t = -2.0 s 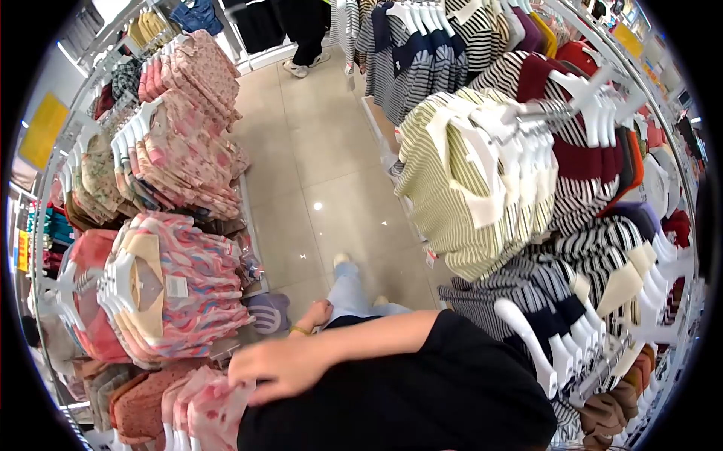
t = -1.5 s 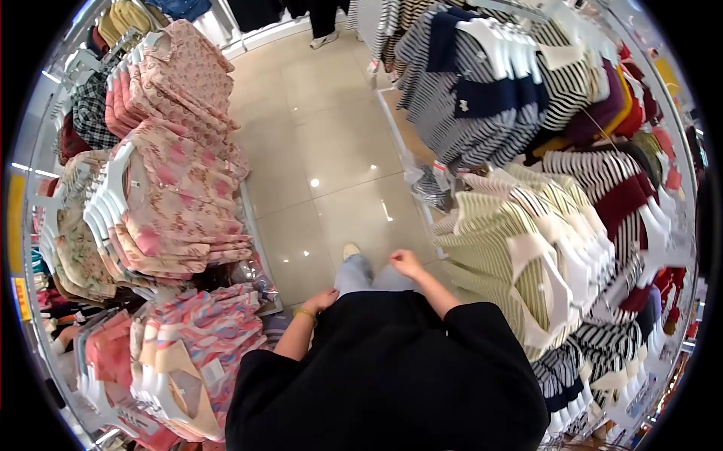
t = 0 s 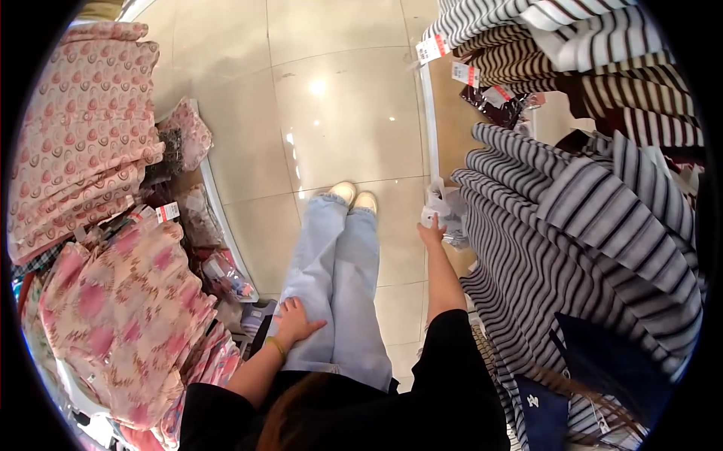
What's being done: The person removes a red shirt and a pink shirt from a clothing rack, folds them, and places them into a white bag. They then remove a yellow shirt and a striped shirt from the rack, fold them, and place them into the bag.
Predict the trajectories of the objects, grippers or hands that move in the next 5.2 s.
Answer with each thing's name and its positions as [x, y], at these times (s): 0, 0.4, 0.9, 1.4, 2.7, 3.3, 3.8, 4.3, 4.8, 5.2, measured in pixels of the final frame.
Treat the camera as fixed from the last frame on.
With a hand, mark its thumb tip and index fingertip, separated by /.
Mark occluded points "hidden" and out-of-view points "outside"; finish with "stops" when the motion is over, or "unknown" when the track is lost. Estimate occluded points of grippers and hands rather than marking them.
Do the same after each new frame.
clear plastic garment bag: [445, 214] [445, 213] [444, 212] [450, 215] [348, 231] [400, 225] [361, 258] [363, 247] [350, 206] [394, 223]
black and white striped shirt with white collar: [452, 223] [447, 224] [454, 224] [450, 224] [353, 239] [400, 236] [364, 274] [383, 295] [408, 354] [408, 370]
left hand: [325, 325]/[293, 299] [322, 326]/[294, 298] [320, 323]/[298, 293] [322, 320]/[301, 293] [311, 259]/[324, 249] [373, 271]/[381, 233] [368, 348]/[395, 325] [347, 302]/[360, 258] [337, 270]/[359, 231] [419, 278]/[439, 246]
right hand: [416, 222]/[434, 212] [454, 238]/[456, 238] [417, 228]/[430, 207] [446, 240]/[447, 242] [384, 284]/[396, 256] [413, 310]/[432, 287] [371, 293]/[378, 278] [387, 315]/[388, 297] [445, 367]/[430, 345] [444, 381]/[432, 357]

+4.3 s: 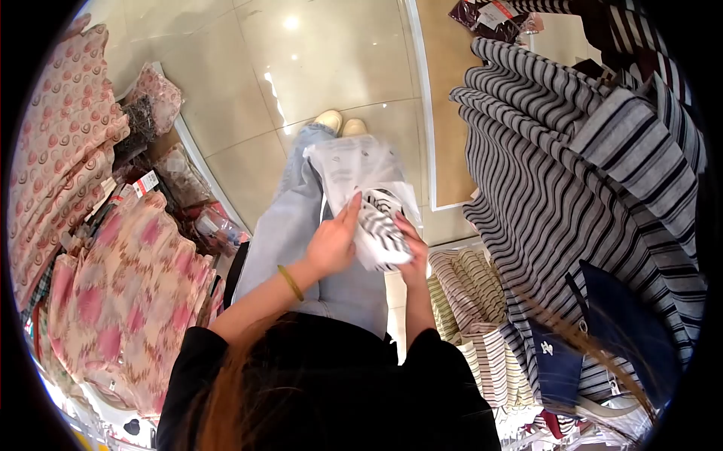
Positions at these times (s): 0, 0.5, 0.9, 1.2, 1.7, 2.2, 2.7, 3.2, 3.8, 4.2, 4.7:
clear plastic garment bag: [356, 178] [340, 136] [394, 153] [436, 152] [436, 152] [436, 152] [436, 152] hidden hidden hidden hidden
black and white striped shirt with white collar: [382, 228] [419, 293] [422, 311] [432, 312] [434, 314] outside outside outside outside hidden hidden
left hand: [345, 241]/[354, 192] [330, 207]/[349, 162] [420, 208]/[439, 173] [456, 235]/[474, 211] [395, 326]/[411, 303] outside outside outside outside unknown
right hand: [389, 252]/[388, 232] [454, 305]/[438, 281] [454, 319]/[441, 295] [457, 323]/[445, 297] [433, 333]/[467, 298] [491, 367]/[512, 347] outside outside [542, 442]/outside outside unknown

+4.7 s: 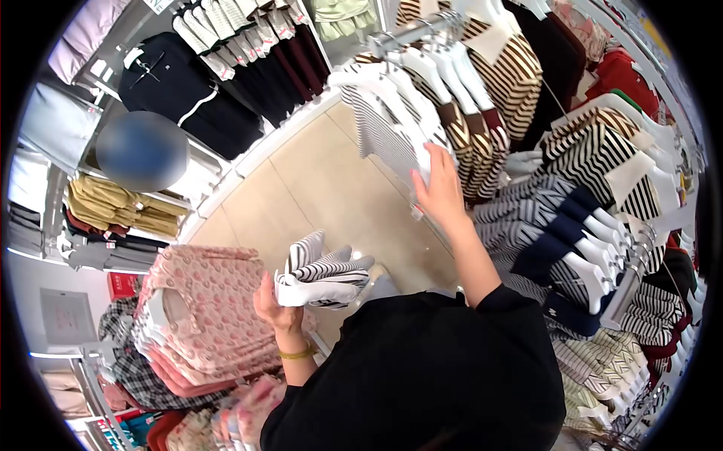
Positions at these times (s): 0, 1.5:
black and white striped shirt with white collar: [322, 274] [284, 162]
left hand: [289, 278]/[282, 278] [273, 179]/[278, 155]
right hand: [418, 173]/[430, 147] [379, 209]/[366, 188]

